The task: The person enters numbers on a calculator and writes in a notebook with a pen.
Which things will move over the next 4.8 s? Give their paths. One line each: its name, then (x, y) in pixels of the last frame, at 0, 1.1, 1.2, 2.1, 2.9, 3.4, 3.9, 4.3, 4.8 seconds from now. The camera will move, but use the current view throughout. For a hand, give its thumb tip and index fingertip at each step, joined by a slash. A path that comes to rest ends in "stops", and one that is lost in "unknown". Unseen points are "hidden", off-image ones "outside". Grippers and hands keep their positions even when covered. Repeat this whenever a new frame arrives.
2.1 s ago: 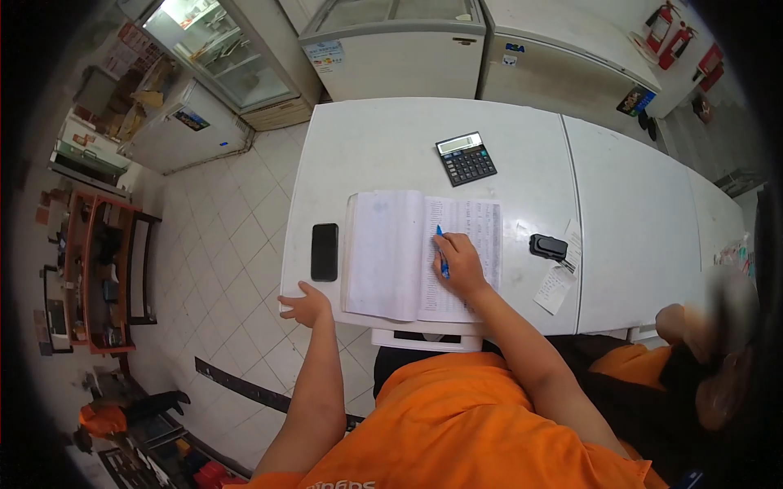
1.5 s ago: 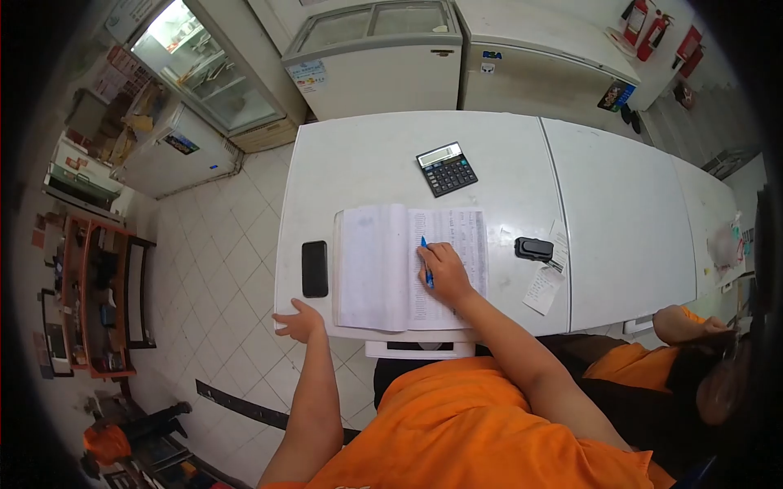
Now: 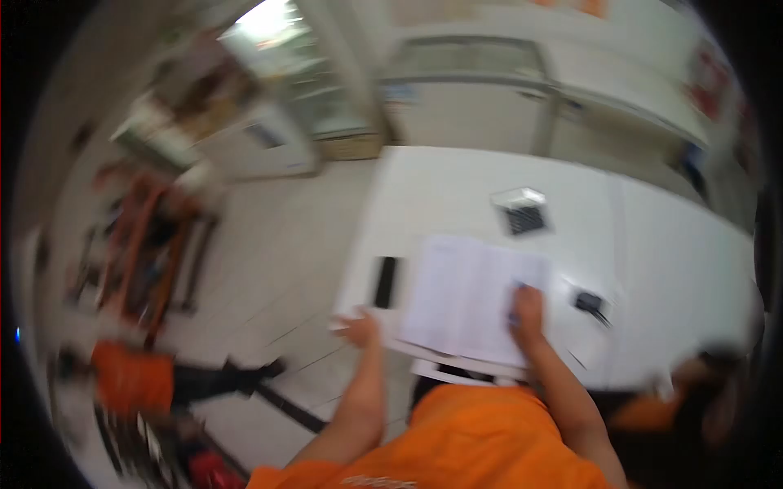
blue ballpoint pen: (514, 306) (503, 297) (494, 295) (489, 294) (512, 297) (512, 297) (512, 303) (533, 303) (533, 288)
right hand: (516, 312)/(515, 297) (503, 300)/(502, 283) (493, 298)/(493, 281) (489, 297)/(490, 280) (509, 299)/(515, 283) (509, 298)/(516, 283) (508, 303)/(511, 291) (519, 290)/(525, 293) (523, 279)/(526, 279)

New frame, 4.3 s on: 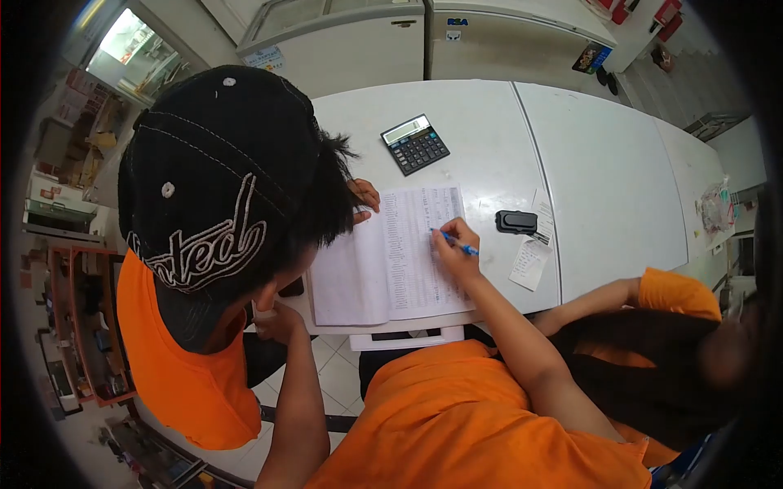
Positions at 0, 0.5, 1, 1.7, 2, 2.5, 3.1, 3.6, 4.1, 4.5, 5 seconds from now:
blue ballpoint pen: (455, 242) (450, 225) (454, 224) (421, 219) (418, 222) (455, 214) (443, 220) (444, 220) (478, 228) (456, 294) (480, 295)
open ledger notebook: (385, 257) (385, 257) (385, 257) (385, 257) (385, 257) (385, 257) (385, 257) (385, 257) (385, 257) (390, 258) (404, 254)
left hand: (269, 300)/(252, 321) (270, 298)/(255, 321) (269, 299)/(253, 321) (270, 299)/(253, 321) (269, 298)/(253, 321) (270, 299)/(254, 320) (270, 300)/(253, 320) (270, 299)/(253, 321) (269, 300)/(254, 321) (444, 324)/(436, 292) (388, 290)/(374, 281)
right hand: (435, 233)/(442, 233) (435, 219)/(439, 217) (436, 216)/(442, 217) (403, 219)/(407, 217) (402, 220)/(406, 218) (435, 210)/(439, 207) (425, 218)/(431, 215) (427, 216)/(432, 215) (455, 224)/(457, 221) (444, 291)/(450, 283) (464, 296)/(469, 283)

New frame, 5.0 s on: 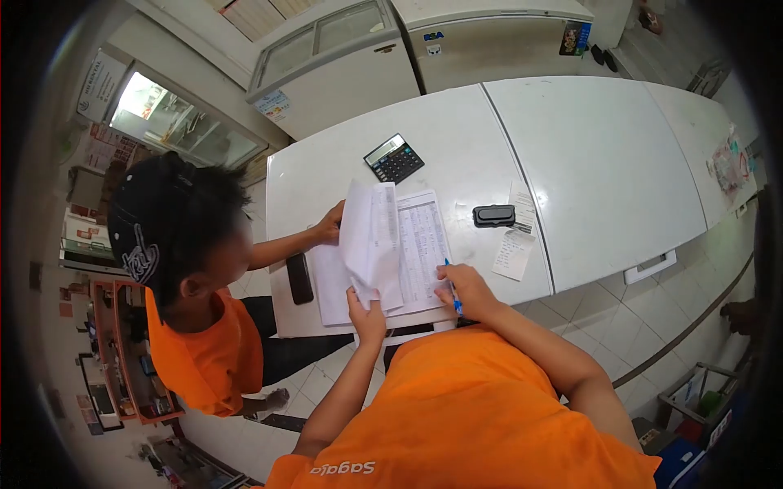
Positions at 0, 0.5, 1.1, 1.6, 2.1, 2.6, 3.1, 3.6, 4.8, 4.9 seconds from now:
blue ballpoint pen: (453, 287) (431, 296) (459, 257) (412, 166) (425, 171) (468, 247) (440, 284) (447, 280) (413, 261) (413, 261)
open ledger notebook: (382, 257) (374, 262) (377, 259) (375, 261) (371, 261) (381, 259) (369, 274) stops
left hand: (374, 290)/(362, 283) (325, 306)/(324, 299) (425, 305)/(394, 273) (346, 310)/(326, 303) (417, 316)/(394, 283) (366, 302)/(349, 293) (425, 322)/(389, 287) (321, 322)/(305, 318) (404, 260)/(389, 246) (405, 260)/(389, 246)
right hand: (437, 289)/(441, 277) (426, 304)/(423, 286) (447, 254)/(455, 244) (413, 168)/(405, 158) (416, 169)/(417, 152) (455, 244)/(457, 230) (430, 276)/(433, 262) (434, 288)/(441, 265) (396, 182)/(391, 164) (397, 182)/(393, 165)

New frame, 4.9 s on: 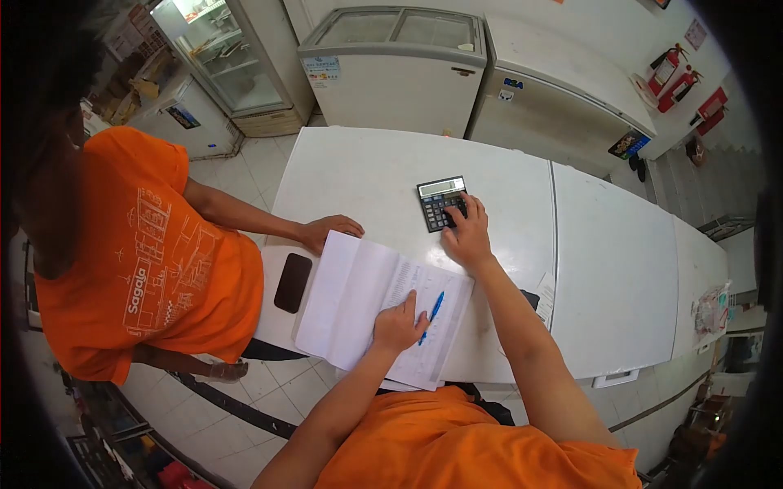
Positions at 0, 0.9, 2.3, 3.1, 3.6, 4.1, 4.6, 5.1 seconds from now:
blue ballpoint pen: (432, 317) (432, 317) (487, 376) (456, 371) (463, 359) stops
left hand: (424, 313)/(413, 292) (424, 314)/(412, 292) (419, 381)/(426, 347) (345, 331)/(320, 315) (413, 361)/(403, 337) (370, 338)/(331, 319) (343, 338)/(308, 334) (384, 374)/(376, 351)
right hand: (447, 231)/(450, 211) (441, 237)/(448, 215) (476, 367)/(484, 367) (441, 365)/(441, 360) (449, 354)/(463, 354) (460, 348)/(471, 348) (464, 345)/(472, 347) (458, 342)/(470, 350)

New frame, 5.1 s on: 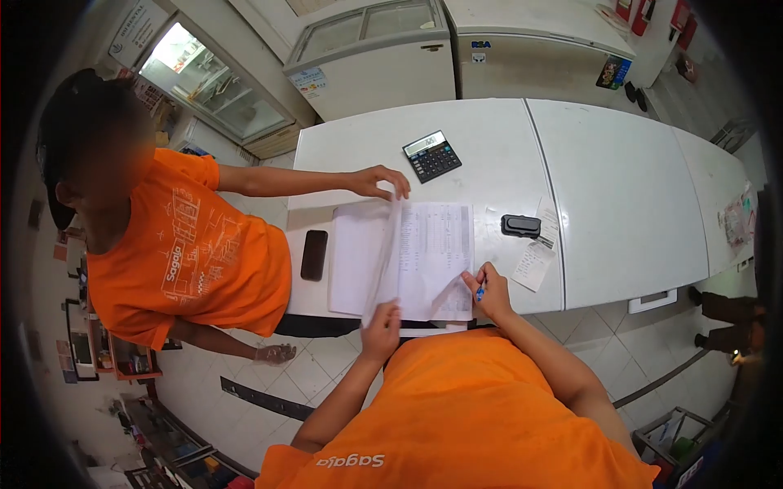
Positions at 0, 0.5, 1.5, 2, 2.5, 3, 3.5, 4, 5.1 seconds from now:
left hand: (400, 316)/(390, 296) (370, 294)/(335, 282) (409, 297)/(392, 290) (328, 293)/(329, 295) (450, 318)/(444, 316) (434, 267)/(427, 267) (401, 304)/(397, 307) (456, 303)/(432, 267) (452, 300)/(432, 267)

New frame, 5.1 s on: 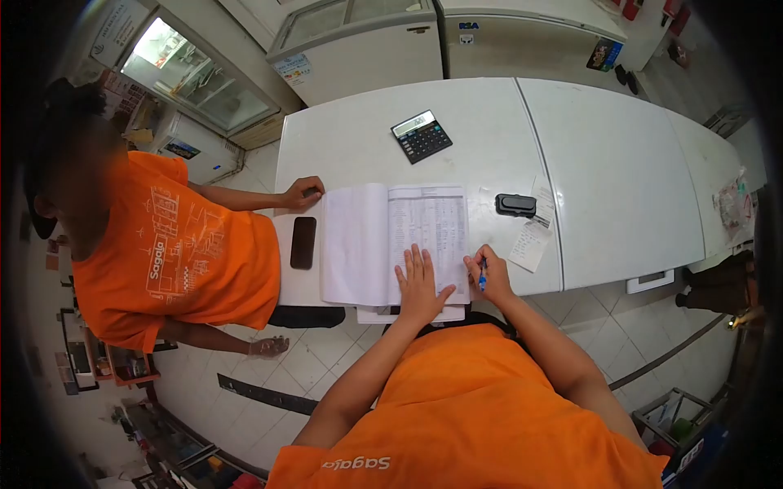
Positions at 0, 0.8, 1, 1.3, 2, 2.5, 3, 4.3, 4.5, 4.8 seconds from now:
blue ballpoint pen: (483, 271) (488, 258) (471, 236) (437, 211) (438, 213) (465, 214) (465, 215) (446, 207) (439, 210) (440, 211)
left hand: (448, 283)/(426, 250) (354, 289)/(333, 274) (345, 284)/(335, 257) (353, 284)/(346, 259) stops
right hand: (463, 263)/(478, 263) (477, 250)/(488, 244) (455, 224)/(456, 220) (418, 205)/(421, 204) (421, 208)/(424, 206) (449, 206)/(452, 204) (447, 207)/(450, 205) (427, 205)/(432, 206) stops

